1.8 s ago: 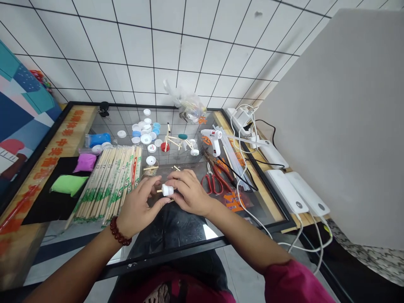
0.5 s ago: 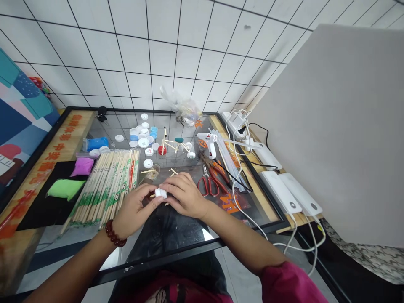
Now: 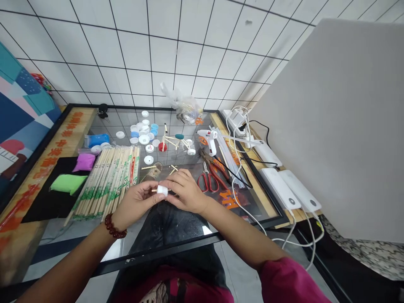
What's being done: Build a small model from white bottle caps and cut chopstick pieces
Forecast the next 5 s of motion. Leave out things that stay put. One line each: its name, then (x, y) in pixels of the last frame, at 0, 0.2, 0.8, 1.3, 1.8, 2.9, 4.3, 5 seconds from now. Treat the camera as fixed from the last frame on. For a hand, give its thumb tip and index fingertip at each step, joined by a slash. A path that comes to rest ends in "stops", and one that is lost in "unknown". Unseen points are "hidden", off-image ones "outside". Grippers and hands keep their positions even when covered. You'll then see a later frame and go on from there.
left hand: (166, 195)/(166, 185) (167, 198)/(166, 184) (165, 192)/(160, 183) (162, 191)/(167, 184) (163, 194)/(166, 182) (161, 187)/(163, 181) (142, 182)/(146, 170) (146, 183)/(149, 172)
right hand: (163, 196)/(160, 184) (163, 197)/(160, 184) (164, 192)/(166, 186) (168, 190)/(165, 191) (170, 191)/(166, 186) (164, 194)/(162, 181) (184, 182)/(171, 179) (168, 188)/(162, 178)

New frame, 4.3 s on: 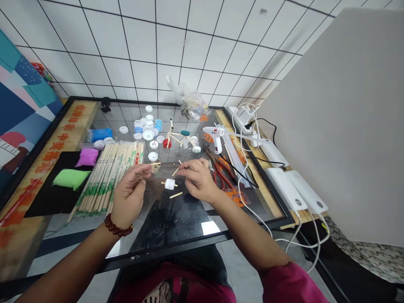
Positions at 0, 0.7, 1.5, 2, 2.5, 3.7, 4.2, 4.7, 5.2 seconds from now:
white bottle-cap wheel with wooden axle: (170, 183) (170, 181) (167, 182) (165, 183) (165, 183) (159, 176) (157, 174) (154, 173) (153, 173)
left hand: (146, 179)/(150, 167) (151, 180)/(154, 169) (169, 187)/(170, 175) (168, 189)/(168, 178) (169, 188)/(167, 177) (161, 180)/(161, 170) (154, 173)/(158, 168) (150, 173)/(153, 164) (155, 174)/(156, 165)
right hand: (189, 180)/(176, 176) (172, 185)/(166, 175) (166, 192)/(167, 179) (169, 187)/(163, 183) (175, 178)/(172, 183) (181, 171)/(185, 181) (174, 180)/(174, 183) (193, 167)/(186, 160) (213, 191)/(205, 195)

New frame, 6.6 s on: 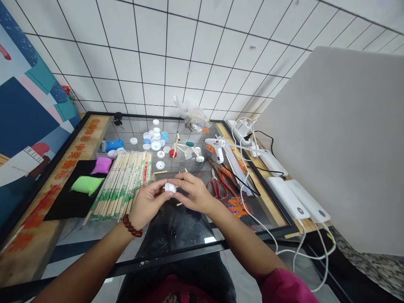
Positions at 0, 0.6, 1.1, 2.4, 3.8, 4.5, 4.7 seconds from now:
white bottle-cap wheel with wooden axle: (170, 188) (161, 180) (157, 176) (175, 172) (172, 183) stops
short cut chopstick piece: (180, 204) (180, 204) (180, 204) (185, 184) stops
short cut chopstick piece: (184, 177) (184, 177) (184, 177) hidden (193, 177) hidden hidden
left hand: (174, 192)/(173, 180) (166, 185)/(163, 175) (162, 181)/(157, 171) (176, 170)/(179, 170) (166, 186)/(172, 168) (174, 184)/(178, 173) (173, 183)/(174, 176)
right hand: (174, 193)/(168, 182) (191, 171)/(190, 161) (188, 181)/(181, 181) (184, 177)/(183, 166) (193, 174)/(187, 171) (190, 180)/(186, 179) (189, 185)/(187, 185)

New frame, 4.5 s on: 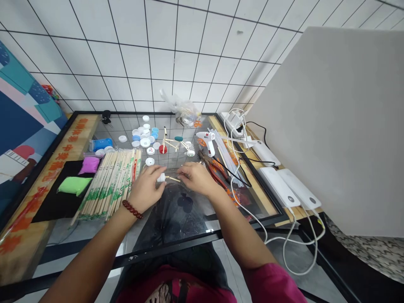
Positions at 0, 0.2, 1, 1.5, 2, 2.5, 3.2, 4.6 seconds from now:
white bottle-cap wheel with wooden axle: (161, 178) (162, 178) (159, 169) (154, 166) stops
white hot glue gun: (208, 137) (208, 137) (210, 135) (208, 138) (184, 164) stops
left hand: (162, 180)/(167, 169) (162, 179)/(164, 172) (165, 172)/(160, 162) (161, 168)/(156, 159) (159, 167)/(153, 160) stops
right hand: (180, 176)/(176, 175) (179, 180)/(177, 180) (203, 144)/(212, 141) (199, 146)/(198, 142) (179, 173)/(177, 170) stops

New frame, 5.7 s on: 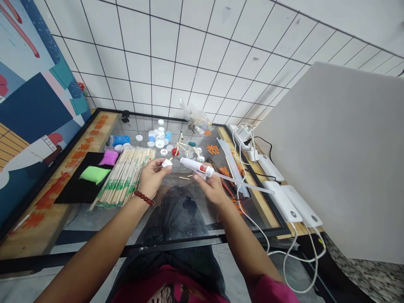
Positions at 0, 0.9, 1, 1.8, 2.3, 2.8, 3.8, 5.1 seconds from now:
white bottle-cap wheel with wooden axle: (167, 163) (168, 163) (168, 163) (168, 166) (169, 170) (172, 173) stops
white hot glue gun: (198, 167) (218, 144) stops
left hand: (174, 166)/(167, 160) (175, 166)/(168, 160) (175, 165)/(168, 160) (174, 169)/(168, 162) (173, 173)/(170, 168) (174, 177)/(172, 171) (173, 178)/(171, 176) (174, 178)/(171, 175)
right hand: (194, 176)/(192, 171) (212, 147)/(214, 146) (211, 149)/(214, 147) (183, 178)/(184, 178) (182, 175)/(180, 175) stops

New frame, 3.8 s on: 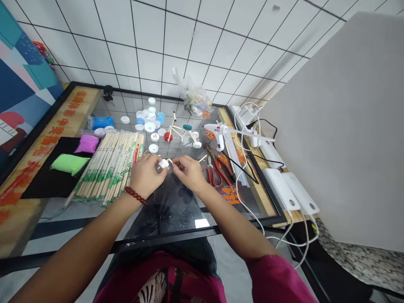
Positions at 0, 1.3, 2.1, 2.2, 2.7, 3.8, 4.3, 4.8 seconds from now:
left hand: (165, 167)/(161, 165) (165, 167)/(162, 164) (165, 167)/(162, 164) (165, 167)/(162, 164) (165, 167)/(162, 165) (165, 167)/(162, 160) (167, 164)/(160, 148) (144, 149)/(148, 141)
right hand: (174, 165)/(171, 165) (175, 165)/(172, 165) (175, 166)/(172, 165) (175, 166)/(172, 165) (175, 166)/(172, 165) (172, 166)/(171, 163) (191, 156)/(187, 152) (191, 160)/(188, 160)

